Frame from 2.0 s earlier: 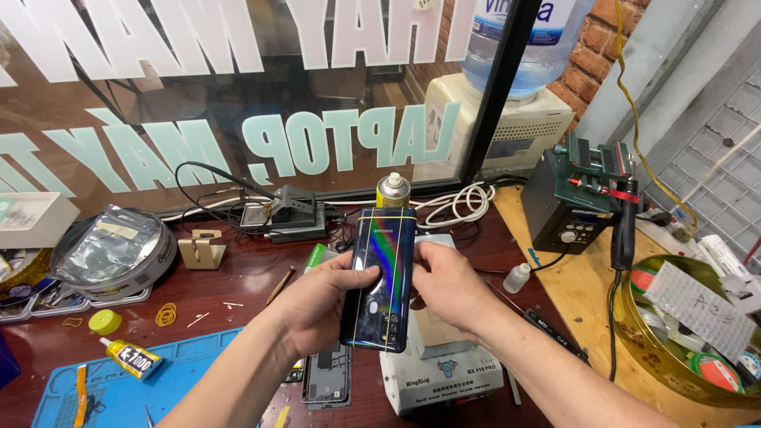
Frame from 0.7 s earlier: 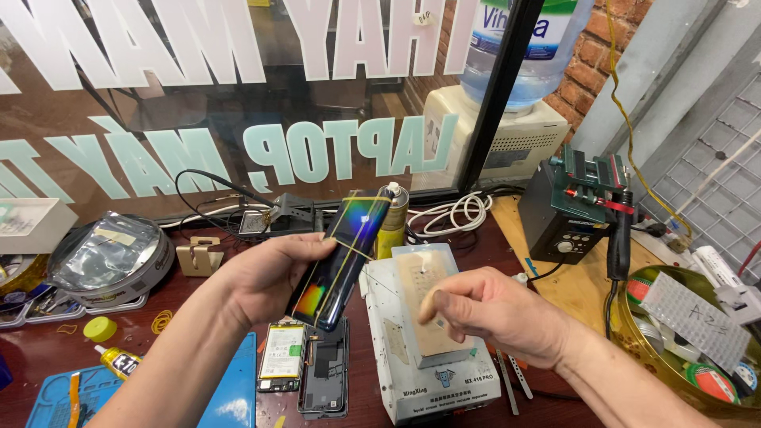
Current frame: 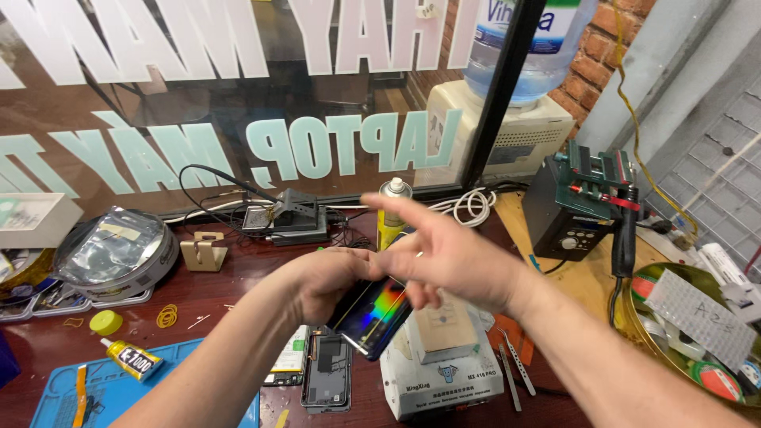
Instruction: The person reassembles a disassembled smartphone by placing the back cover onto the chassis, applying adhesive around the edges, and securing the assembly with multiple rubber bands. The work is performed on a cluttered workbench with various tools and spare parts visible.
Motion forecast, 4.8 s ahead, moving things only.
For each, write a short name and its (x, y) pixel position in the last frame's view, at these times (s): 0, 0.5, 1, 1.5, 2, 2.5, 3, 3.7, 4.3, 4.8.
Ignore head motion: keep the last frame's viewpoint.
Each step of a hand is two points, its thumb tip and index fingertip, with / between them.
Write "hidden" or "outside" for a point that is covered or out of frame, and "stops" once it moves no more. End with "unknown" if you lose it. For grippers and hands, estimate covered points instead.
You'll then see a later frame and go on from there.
dark blue Samsung smartphone: (372, 315) (378, 262) (392, 270) (389, 248) (381, 254) (390, 268) (319, 260) (346, 265) (384, 298) (524, 280)
yellow rubber band: (386, 283) (385, 250) (394, 261) (394, 240) (385, 244) (390, 268) (320, 260) (348, 264) (385, 299) (524, 278)
yellow rubber band: hidden hidden hidden hidden hidden hidden hidden hidden (232, 278) (429, 283)
left hand: (385, 263)/(399, 274) (361, 237)/(383, 249) (370, 254)/(393, 243) (371, 247)/(373, 246) (367, 257)/(366, 252) (295, 248)/(296, 247) (219, 294)/(220, 292) (197, 319)/(188, 321) (230, 269)/(229, 273) (427, 281)/(420, 284)
right hand: (380, 274)/(362, 209) (413, 257)/(409, 253) (423, 257)/(419, 257) (426, 250)/(420, 247) (420, 252)/(411, 249) (420, 228)/(409, 236) (355, 231)/(347, 240) (388, 245)/(375, 251) (424, 267)/(412, 275) (576, 265)/(553, 270)

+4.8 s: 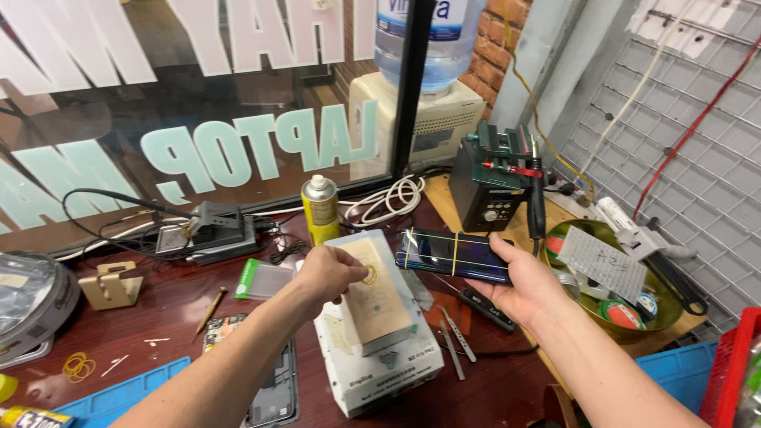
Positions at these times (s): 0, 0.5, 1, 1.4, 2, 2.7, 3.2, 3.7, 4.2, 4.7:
dark blue Samsung smartphone: (455, 256) (412, 264) (296, 305) (285, 286) (297, 298) (303, 312) (245, 302) (297, 353) (298, 285) (321, 279)
yellow rubber band: (455, 254) (414, 263) (296, 297) (285, 282) (298, 299) (305, 318) (246, 297) (293, 353) (298, 277) (320, 277)
yellow rubber band: (369, 275) (366, 275) (364, 275) (368, 270) (368, 264) (311, 228) (316, 235) (351, 306) (310, 217) (314, 218)
left hand: (367, 272)/(361, 277) (336, 237)/(333, 244) (289, 266)/(307, 270) (273, 223)/(292, 227) (293, 232)/(310, 238) (323, 247)/(318, 225) (238, 226)/(257, 233) (331, 282)/(332, 290) (280, 218)/(285, 225) (280, 216)/(300, 203)
right hand: (497, 234)/(479, 242) (439, 223)/(428, 231) (365, 269)/(373, 262) (376, 275)/(381, 272) (380, 258)/(379, 256) (326, 223)/(319, 225) (380, 220)/(407, 246) (326, 207)/(305, 208) (337, 217)/(331, 203) (344, 213)/(330, 202)

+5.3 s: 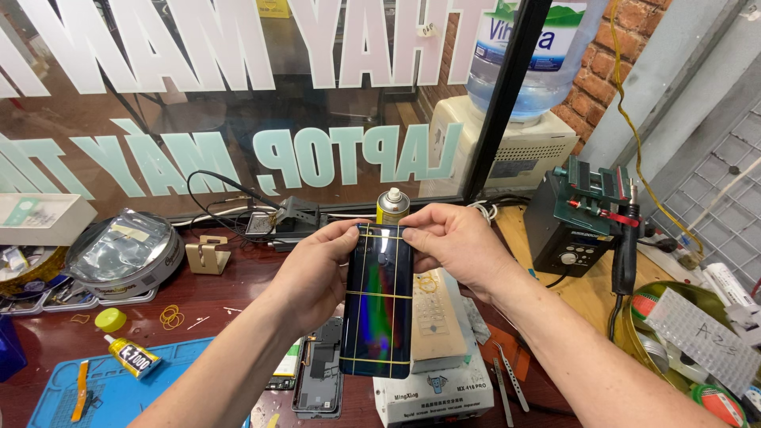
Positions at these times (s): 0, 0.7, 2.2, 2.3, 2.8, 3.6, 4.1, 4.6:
dark blue Samsung smartphone: (378, 300) (368, 300) (388, 304) (387, 302) (336, 242) (380, 261) (359, 303) (359, 285)
yellow rubber band: (378, 295) (367, 294) (387, 299) (386, 295) (328, 230) (381, 260) (359, 298) (359, 283)
yellow rubber band: (380, 235) (338, 254) (380, 239) (377, 237) (302, 200) (432, 246) (360, 358) (363, 342)
yellow rubber band: (426, 283) (426, 283) (402, 219) (401, 225) (354, 235) (378, 244) (344, 306) (343, 286)
left hand: (353, 228)/(375, 226) (349, 259)/(356, 258) (392, 251)/(403, 228) (387, 245)/(405, 242) (304, 196)/(320, 194) (319, 217)/(339, 228) (362, 261)/(364, 257) (361, 242)/(362, 238)
right hand: (407, 233)/(399, 229) (431, 292)/(434, 289) (413, 219)/(405, 204) (414, 217)/(409, 192) (401, 287)/(403, 249) (435, 232)/(430, 215) (430, 264)/(429, 257) (415, 266)/(416, 270)

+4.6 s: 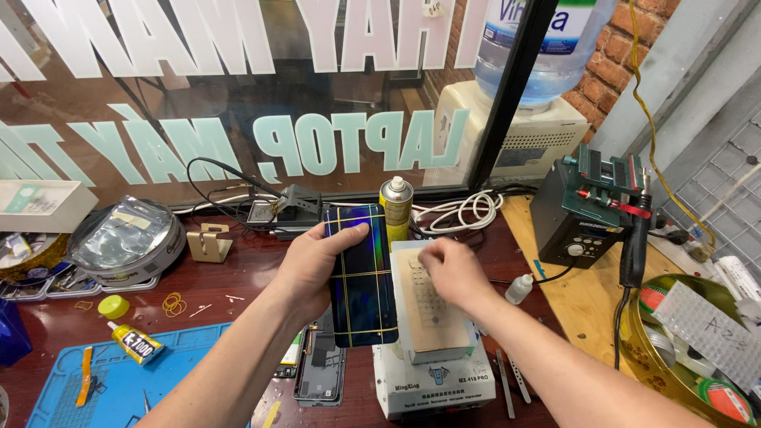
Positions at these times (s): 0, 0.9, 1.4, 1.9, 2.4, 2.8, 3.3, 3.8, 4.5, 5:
dark blue Samsung smartphone: (361, 275) (335, 239) (331, 242) (344, 249) (400, 268) (422, 293) stops
yellow rubber band: (361, 273) (326, 232) (322, 232) (336, 243) (399, 268) (424, 292) stops
yellow rubber band: (365, 332) (298, 189) (364, 264) (382, 268) (448, 267) (466, 288) (463, 290) (468, 290) (475, 289) (475, 289)
yellow rubber band: (345, 276) (322, 255) (339, 226) (350, 230) (407, 250) (417, 279) stops
yellow rubber band: (420, 269) (354, 230) (322, 254) (338, 260) (393, 279) (419, 302) (418, 304) (424, 305) stops
small SIM card tray: hidden hidden hidden hidden hidden outside outside outside (140, 423) (144, 420)
left hand: (363, 231)/(365, 227) (298, 184)/(310, 186) (292, 193)/(306, 195) (302, 212)/(317, 209) (342, 253)/(353, 253) (370, 293)/(380, 290) (368, 297)/(372, 293) (308, 305)/(306, 307) (155, 425)/(141, 420) (159, 424)/(150, 427)
right hand: (419, 256)/(419, 259) (397, 271)/(407, 276) (406, 279)/(417, 284) (408, 257)/(402, 254) (449, 245)/(441, 240) (453, 269)/(454, 263) (450, 272)/(449, 270) (448, 241)/(454, 227) (281, 289)/(277, 290) (271, 294)/(268, 295)

